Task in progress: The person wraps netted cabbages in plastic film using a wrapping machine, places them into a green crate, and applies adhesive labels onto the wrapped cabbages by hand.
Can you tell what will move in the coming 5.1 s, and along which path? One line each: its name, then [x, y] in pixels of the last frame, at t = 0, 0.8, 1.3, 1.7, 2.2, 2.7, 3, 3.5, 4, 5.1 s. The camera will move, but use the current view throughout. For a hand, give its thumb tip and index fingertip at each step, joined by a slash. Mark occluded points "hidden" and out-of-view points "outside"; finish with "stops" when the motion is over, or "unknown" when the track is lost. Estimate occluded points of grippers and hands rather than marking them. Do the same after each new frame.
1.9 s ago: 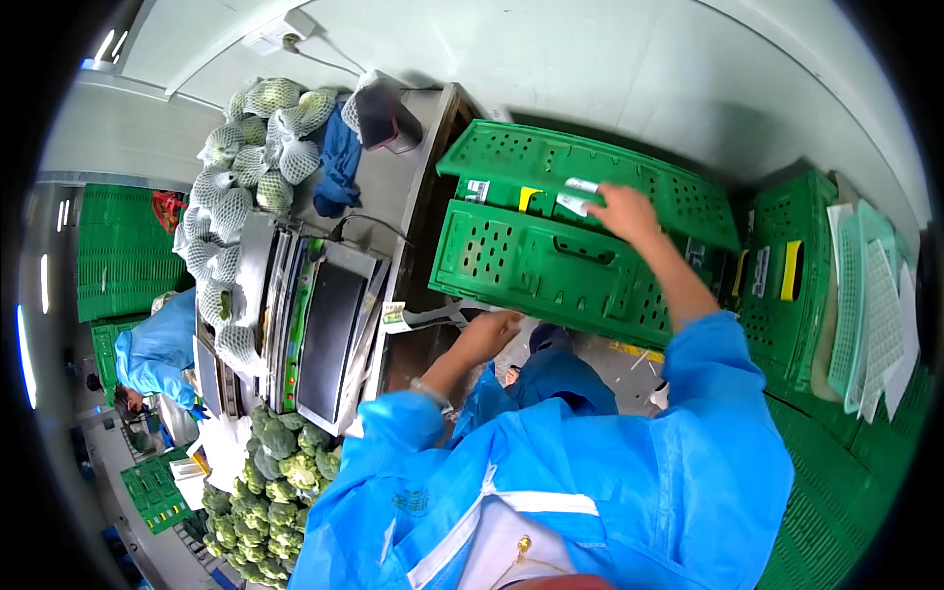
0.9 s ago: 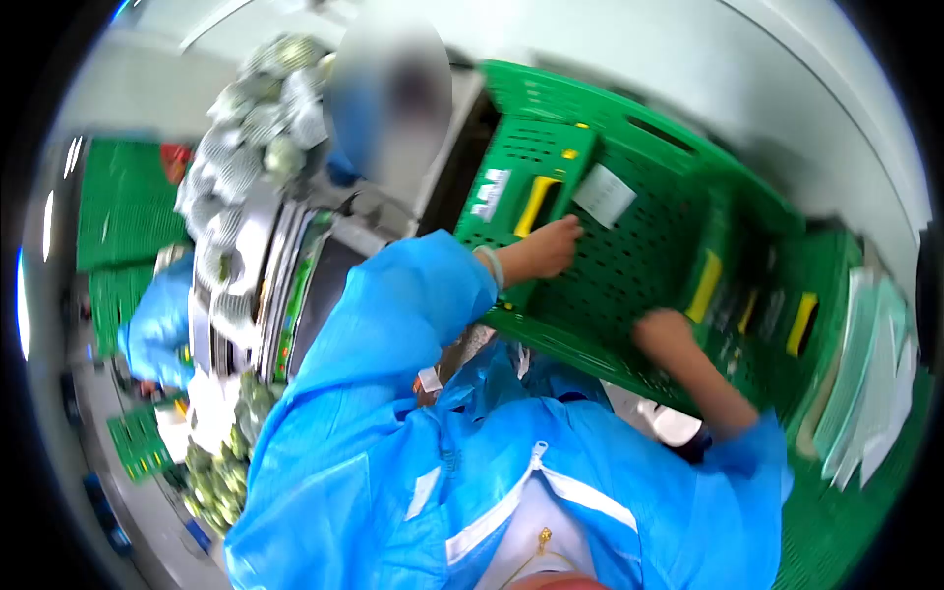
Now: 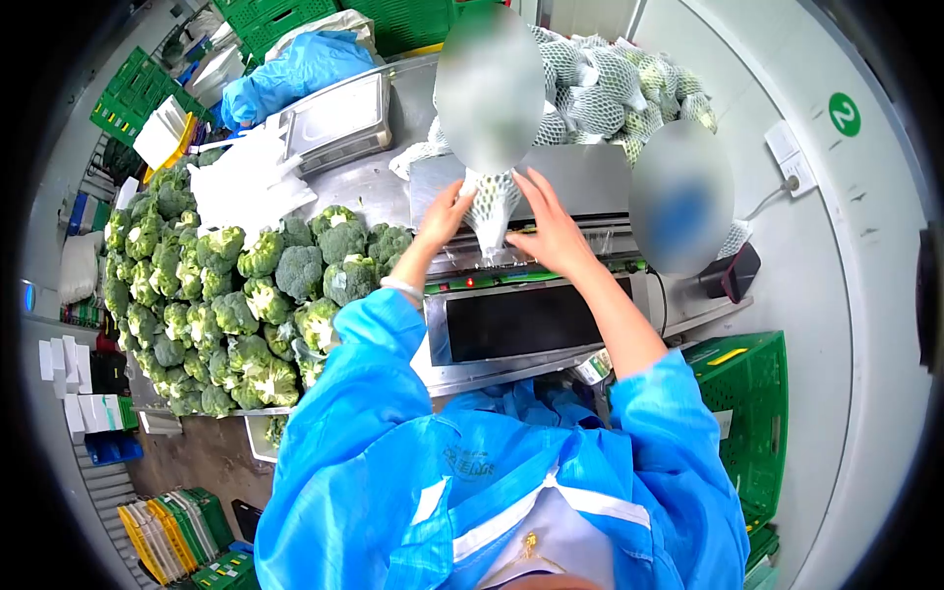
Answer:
cabbage in white foam net: [491, 204] [535, 186] [535, 186] [528, 180] [556, 260] [567, 319] [563, 329] [620, 435] [712, 396] hidden
left hand: [475, 193]/[469, 183] [434, 232]/[417, 230] [456, 203]/[458, 221] [496, 164]/[498, 167] [539, 234]/[537, 262] [492, 308]/[498, 327] [530, 311]/[527, 311] [642, 365]/[643, 358] [702, 359]/[700, 371] [589, 192]/[599, 143]
right hand: [514, 239]/[519, 176] [632, 220]/[643, 199] [654, 195]/[654, 208] [555, 180]/[554, 177] [586, 257]/[574, 271] [617, 306]/[618, 326] [596, 313]/[600, 322] [650, 391]/[638, 391] [740, 435]/[762, 387] [744, 269]/[754, 254]

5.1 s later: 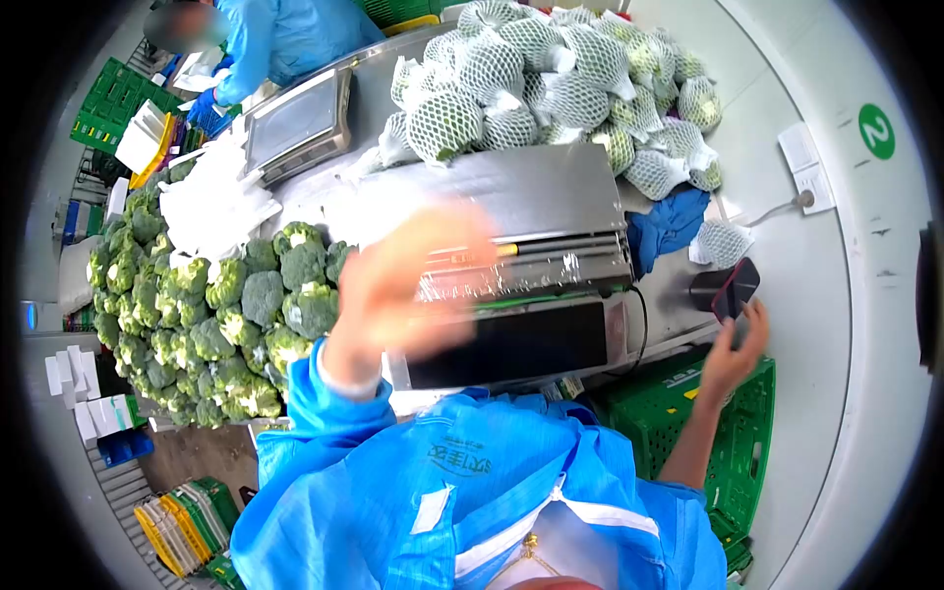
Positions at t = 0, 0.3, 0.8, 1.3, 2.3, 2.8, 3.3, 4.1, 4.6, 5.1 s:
cabbage in white foam net: [444, 127] [449, 117] [472, 185] [474, 192] [478, 212] [499, 357] [510, 365] [548, 482] [666, 465] [700, 405]
left hand: [480, 318]/[496, 249] [450, 139]/[444, 93] [431, 148]/[461, 168] [368, 269]/[358, 277] [466, 245]/[451, 178] [463, 333]/[482, 361] [444, 345]/[436, 358] [593, 442]/[585, 448] [661, 426]/[654, 432] [705, 415]/[711, 398]
right hand: [731, 322]/[747, 306] [537, 261]/[533, 245] [499, 213]/[513, 168] [600, 262]/[612, 251] [500, 226]/[509, 187] [532, 362]/[542, 371] [578, 346]/[586, 363] [567, 459]/[572, 451] [687, 492]/[694, 445] [679, 405]/[710, 400]

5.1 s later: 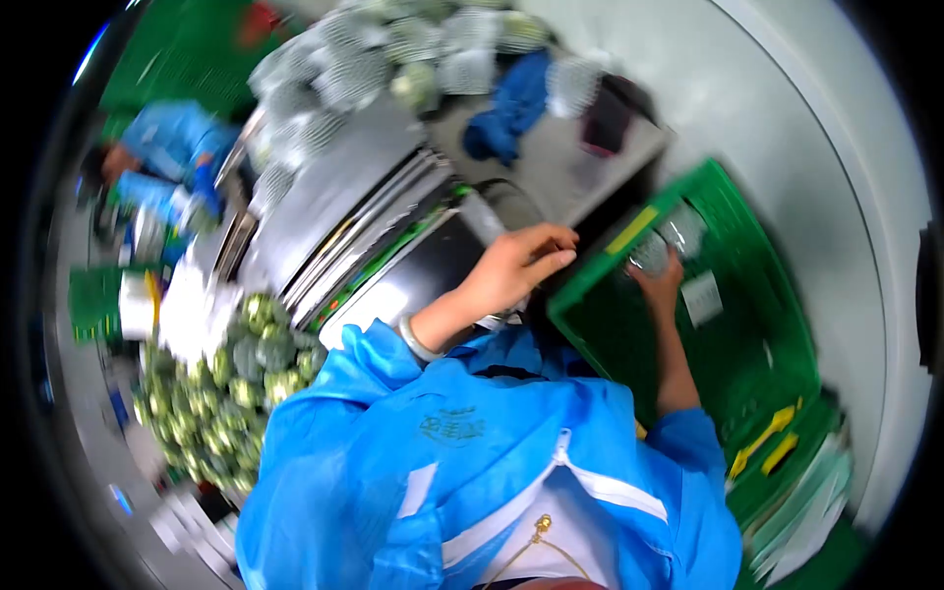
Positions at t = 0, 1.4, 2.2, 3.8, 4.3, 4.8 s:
cabbage in white foam net: [273, 187] [310, 195] [277, 213] [393, 319] [383, 400] [486, 441]
left hand: [570, 263]/[572, 239] [289, 210]/[299, 214] [260, 304]/[266, 314] [358, 326]/[365, 337] [396, 347]/[405, 331] [499, 323]/[536, 335]
right hand: [631, 268]/[671, 245] [302, 206]/[317, 165] [370, 199]/[378, 209] [443, 278]/[463, 286] [375, 356]/[371, 356] [501, 457]/[495, 387]

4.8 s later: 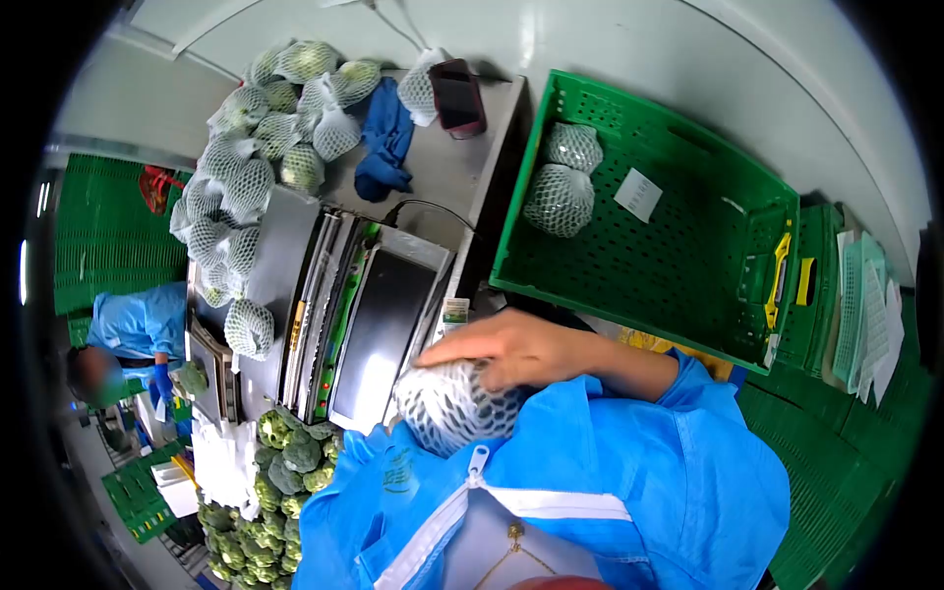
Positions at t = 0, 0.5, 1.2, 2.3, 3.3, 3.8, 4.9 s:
cabbage in white foam net: [457, 404] [600, 232] [547, 253] stops
cabbage in white foam net: [249, 327] [249, 327] [249, 327] [249, 327] [255, 322] [349, 356] [433, 424]
left hand: [435, 306]/[478, 300] [541, 240]/[543, 228] [335, 355]/[322, 340] [295, 381]/[298, 389] [252, 341]/[247, 327] [325, 394]/[354, 384] [412, 334]/[429, 340]
right hand: [474, 410]/[428, 344] [607, 266]/[611, 192] [522, 200]/[516, 174] [321, 271]/[328, 259] [253, 301]/[267, 291] [350, 331]/[371, 330] [420, 391]/[409, 377]

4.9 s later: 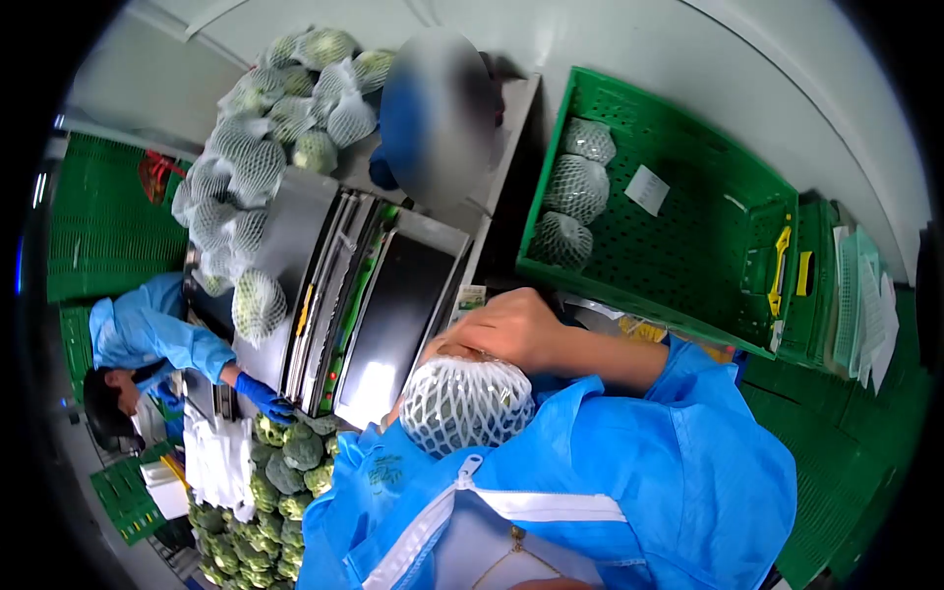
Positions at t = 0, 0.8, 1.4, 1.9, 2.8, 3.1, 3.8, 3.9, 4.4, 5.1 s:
cabbage in white foam net: [466, 403] [657, 155] [642, 164] stops
cabbage in white foam net: [258, 305] [258, 305] [258, 305] [258, 305] [295, 341] [358, 350] [401, 348] [411, 385] [507, 360] [630, 241]
left hand: [446, 306]/[462, 314] [623, 187]/[601, 139] [284, 389]/[286, 394] [259, 402]/[270, 409] [265, 362]/[292, 347] [328, 385]/[361, 374] [382, 362]/[371, 351] [382, 368]/[370, 352] [495, 257]/[505, 233] [606, 196]/[620, 199]
right hand: [462, 360]/[449, 346] [657, 162]/[674, 142] [438, 185]/[434, 166] [288, 255]/[302, 256] [297, 325]/[306, 308] [363, 325]/[381, 322] [385, 310]/[386, 315] [374, 339]/[387, 358] [517, 307]/[503, 307] [687, 266]/[683, 192]

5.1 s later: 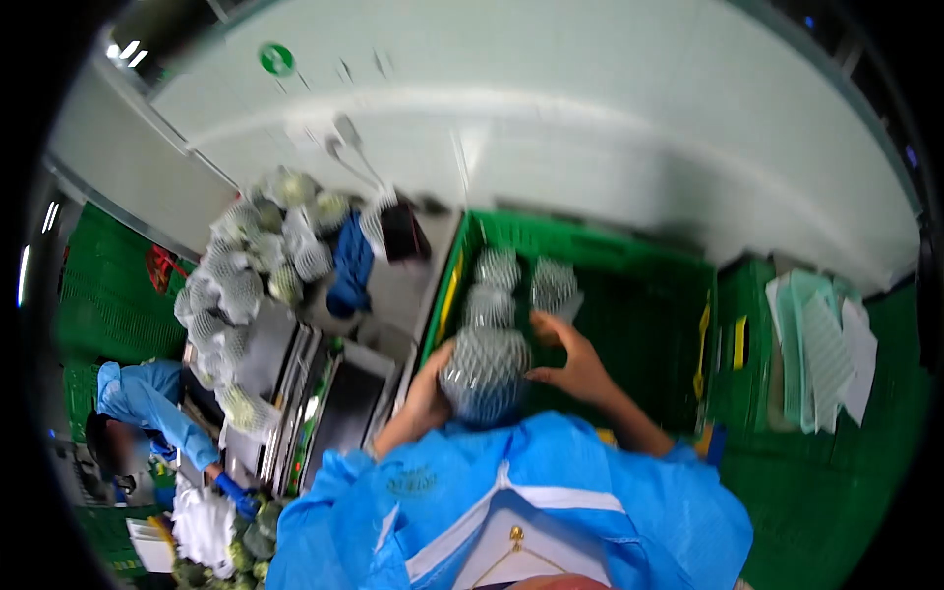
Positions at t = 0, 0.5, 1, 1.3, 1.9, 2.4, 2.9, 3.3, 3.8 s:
cabbage in white foam net: [485, 373] [550, 334] [530, 327] stops
cabbage in white foam net: [246, 412] [246, 412] [246, 412] [245, 413] [247, 399] [247, 399] [242, 393] [249, 426] [326, 441]
left hand: [448, 345]/[475, 340] [494, 332]/[505, 303] [430, 380]/[425, 350] [247, 422]/[220, 422] [235, 433]/[224, 429] [248, 462]/[254, 471] [236, 403]/[234, 396] [246, 433]/[262, 427] [315, 478]/[331, 479]
right hand: [522, 392]/[524, 328] [550, 353]/[566, 308] [534, 339]/[540, 297] [377, 356]/[375, 336] [269, 388]/[255, 364] [274, 367]/[281, 370] [252, 370]/[257, 361] [255, 408]/[268, 406] [332, 411]/[350, 413]

